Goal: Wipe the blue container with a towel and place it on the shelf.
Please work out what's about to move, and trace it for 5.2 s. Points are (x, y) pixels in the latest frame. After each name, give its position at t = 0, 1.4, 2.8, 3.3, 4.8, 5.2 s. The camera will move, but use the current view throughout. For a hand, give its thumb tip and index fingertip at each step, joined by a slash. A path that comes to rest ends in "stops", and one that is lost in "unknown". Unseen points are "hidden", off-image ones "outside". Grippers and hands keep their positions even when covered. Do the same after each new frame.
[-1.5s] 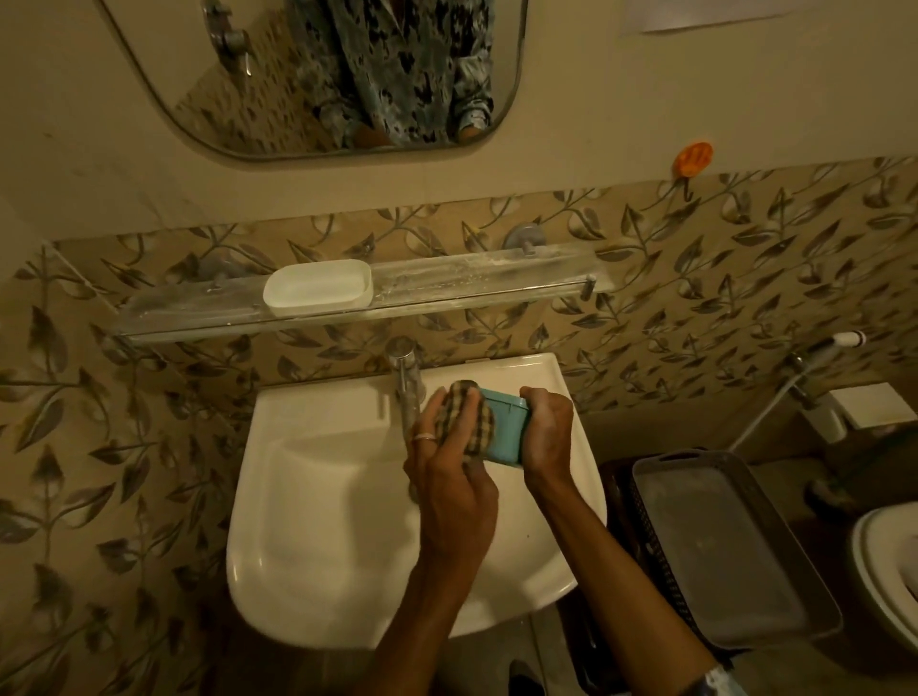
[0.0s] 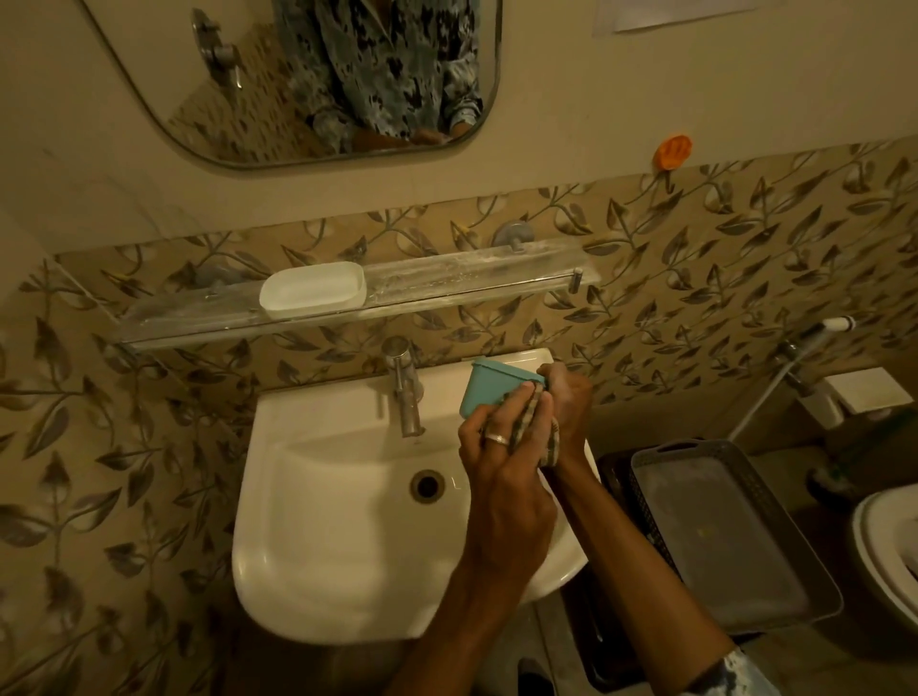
blue plastic container: (499, 390) (466, 359) (476, 371) (481, 390) (493, 391) (498, 398)
checked towel: (534, 428) (414, 377) (437, 350) (451, 361) (463, 382) (459, 386)
left hand: (535, 451)/(540, 393) (412, 386)/(405, 325) (423, 377)/(430, 314) (435, 392)/(441, 327) (450, 403)/(455, 350) (437, 421)/(451, 365)
right hand: (542, 363)/(530, 397) (508, 327)/(487, 342) (501, 349)/(483, 361) (499, 363)/(484, 374) (531, 338)/(507, 371) (540, 348)/(511, 379)

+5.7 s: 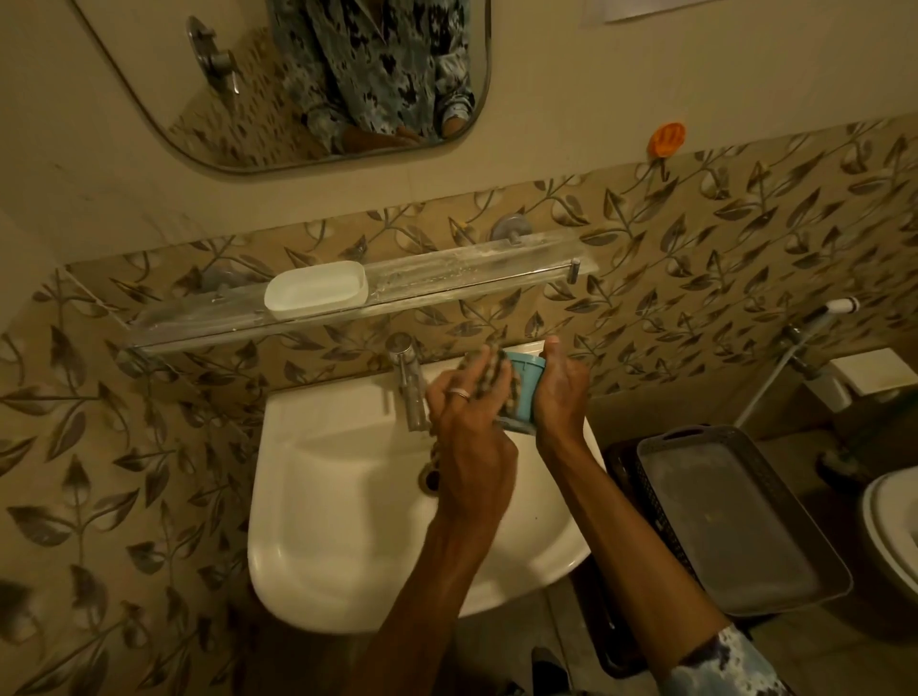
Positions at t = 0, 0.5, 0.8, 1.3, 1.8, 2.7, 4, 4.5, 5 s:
blue plastic container: (524, 387) (515, 408) (510, 403) (527, 429) (527, 421) (549, 421) (532, 416) (535, 435) (511, 443)
checked towel: (495, 385) (455, 435) (408, 410) (500, 381) (513, 443) (534, 433) (525, 449) (489, 464) (450, 476)
left hand: (488, 409)/(500, 363) (441, 392)/(441, 354) (395, 390)/(378, 362) (496, 403)/(521, 358) (492, 460)/(526, 420) (532, 454)/(545, 417) (510, 477)/(536, 421) (477, 492)/(505, 428) (437, 434)/(445, 397)
right hand: (552, 338)/(524, 371) (575, 348)/(519, 366) (557, 365)/(521, 366) (550, 364)/(513, 371) (563, 380)/(515, 391) (589, 377)/(540, 385) (578, 376)/(533, 383) (580, 380)/(547, 385) (524, 384)/(514, 409)

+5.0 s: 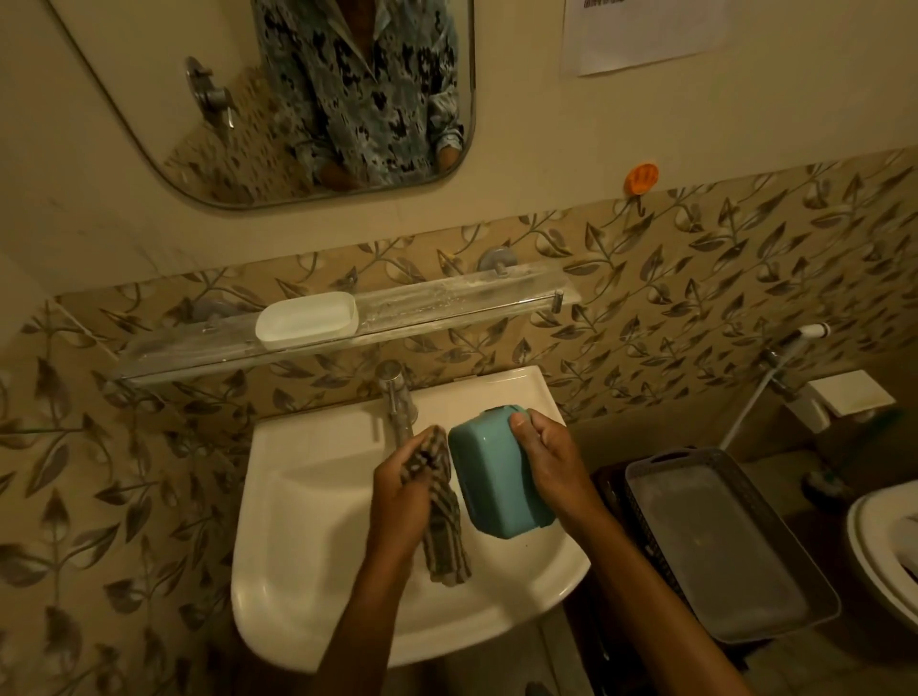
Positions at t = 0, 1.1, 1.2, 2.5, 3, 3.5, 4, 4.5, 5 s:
blue plastic container: (499, 471) (497, 484) (500, 482) (509, 488) (498, 464) (517, 471) (518, 487) (503, 473) (506, 487)
checked towel: (439, 505) (429, 549) (429, 545) (490, 479) (521, 541) (508, 523) (508, 540) (508, 545) (503, 491)
left hand: (426, 462)/(433, 426) (458, 479)/(450, 451) (458, 470)/(449, 452) (502, 486)/(484, 462) (541, 473)/(551, 474) (488, 457)/(489, 456) (502, 466)/(497, 461) (539, 498)/(545, 495) (507, 490)/(501, 472)
right hand: (511, 413)/(502, 437) (527, 442)/(502, 450) (527, 447)/(504, 447) (519, 461)/(510, 444) (534, 449)/(521, 432) (534, 464)/(530, 444) (528, 470)/(522, 453) (535, 463)/(524, 449) (520, 468)/(524, 449)

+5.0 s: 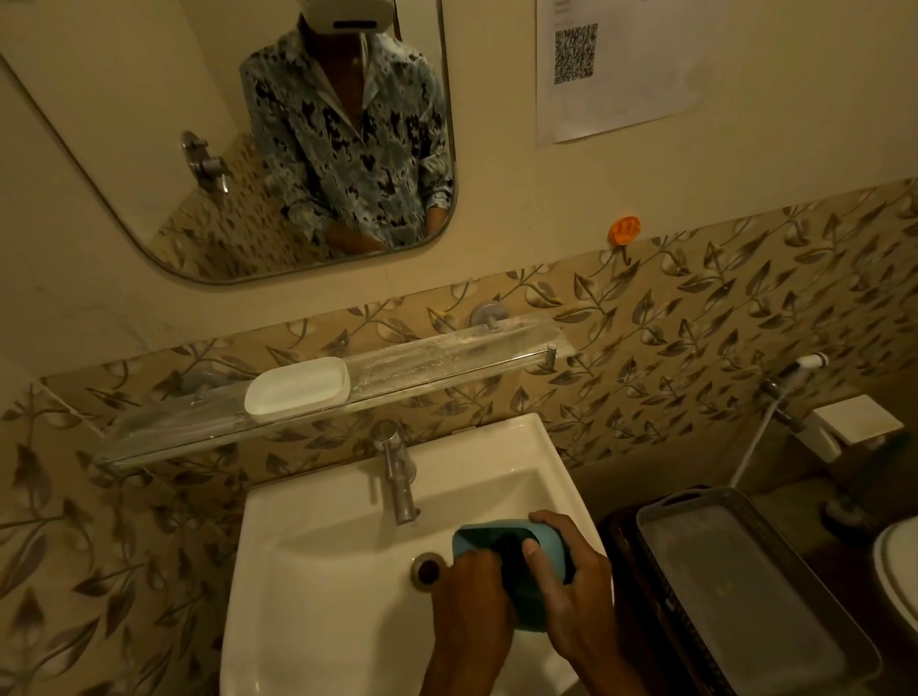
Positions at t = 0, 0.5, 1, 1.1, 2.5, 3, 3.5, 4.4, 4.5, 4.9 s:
blue plastic container: (511, 563) (511, 530) (515, 549) (501, 561) (518, 582) (509, 554) (508, 550) (477, 540) (477, 540) (469, 513)
checked towel: (508, 563) (532, 606) (526, 620) (551, 660) (528, 625) (533, 588) (520, 584) (510, 582) (508, 588) (487, 544)
left hand: (512, 562)/(504, 540) (530, 538)/(540, 532) (514, 554)/(528, 545) (538, 563)/(552, 559) (506, 619)/(514, 620) (549, 583)/(572, 594) (505, 591)/(527, 555) (513, 566)/(527, 558) (501, 581)/(523, 572) (476, 552)/(493, 517)
right hand: (524, 543)/(526, 516) (532, 526)/(529, 501) (534, 558)/(527, 526) (537, 541)/(524, 527) (534, 544)/(519, 543) (530, 526)/(521, 517) (529, 517)/(516, 498) (513, 500)/(494, 496) (512, 506)/(492, 499) (501, 477)/(482, 465)

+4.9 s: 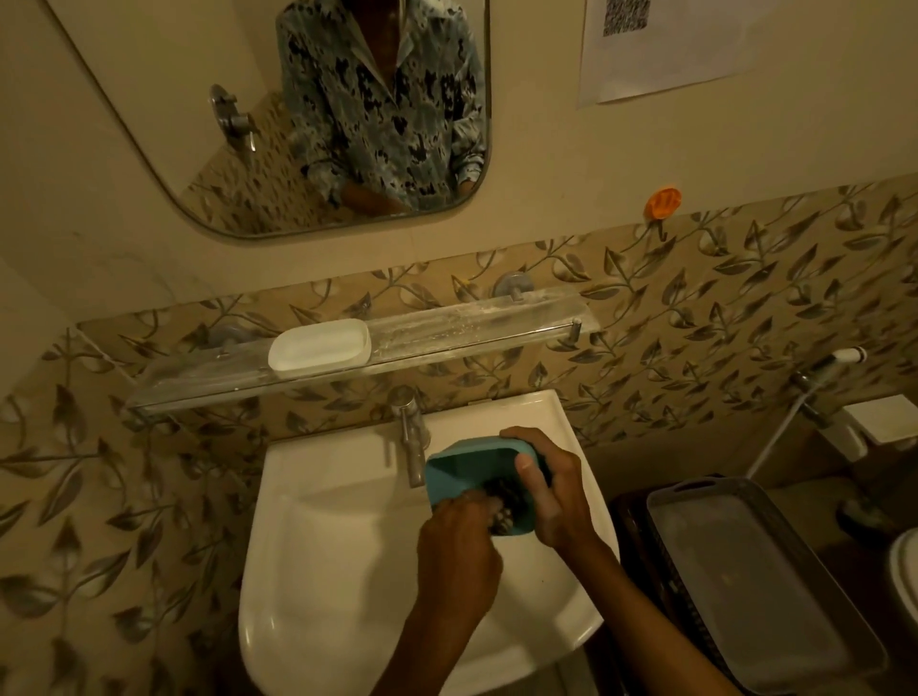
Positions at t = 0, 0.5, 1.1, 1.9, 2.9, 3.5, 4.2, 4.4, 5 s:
blue plastic container: (483, 479) (473, 468) (477, 488) (521, 508) (535, 502) (522, 542) (521, 540) (541, 517) (536, 508)
checked towel: (499, 511) (494, 540) (508, 589) (482, 587) (492, 604) (490, 592) (488, 640) (424, 614) (364, 412)
left hand: (487, 517)/(507, 486) (492, 466)/(503, 467) (499, 482)/(498, 483) (521, 498)/(517, 485) (542, 535)/(539, 507) (503, 514)/(513, 506) (492, 597)/(528, 587) (432, 566)/(465, 570) (380, 435)/(393, 420)
right hand: (518, 447)/(498, 434) (513, 458)/(497, 434) (504, 520)/(501, 477) (528, 481)/(499, 470) (553, 491)/(531, 468) (536, 519)/(503, 504) (548, 491)/(507, 507) (574, 475)/(529, 485) (574, 468)/(533, 473)

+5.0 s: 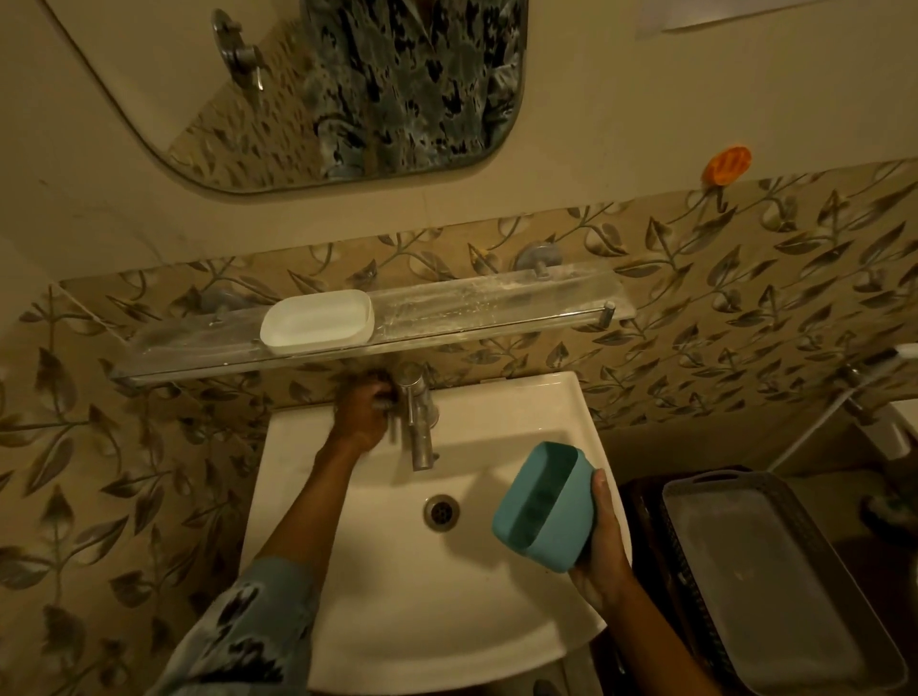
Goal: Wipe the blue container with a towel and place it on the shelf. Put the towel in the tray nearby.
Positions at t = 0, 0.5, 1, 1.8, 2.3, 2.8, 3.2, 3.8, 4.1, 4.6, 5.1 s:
blue plastic container: (546, 505) (526, 474) (480, 392) (426, 282) (421, 289) stops
checked towel: (367, 390) (359, 414) (359, 414) (359, 414) (359, 414) (359, 414) (374, 402) (367, 465) (393, 528) (420, 622) (414, 612)
left hand: (384, 413)/(399, 397) (412, 459)/(426, 455) (433, 440)/(405, 382) (400, 314)/(376, 267) (396, 324)/(384, 289) (375, 449)/(370, 429) (379, 419)/(342, 415) (361, 443)/(355, 456) (415, 465)/(409, 477) (477, 514)/(430, 549) (452, 502)/(453, 480)
right hand: (593, 472)/(546, 469) (571, 455)/(535, 441) (527, 400)/(527, 362) (458, 312)/(466, 243) (453, 318)/(463, 248) (495, 415)/(501, 384) (507, 475)/(512, 446) (471, 489)/(473, 467) (413, 541)/(418, 459) (432, 569)/(455, 531) (464, 537)/(487, 465)

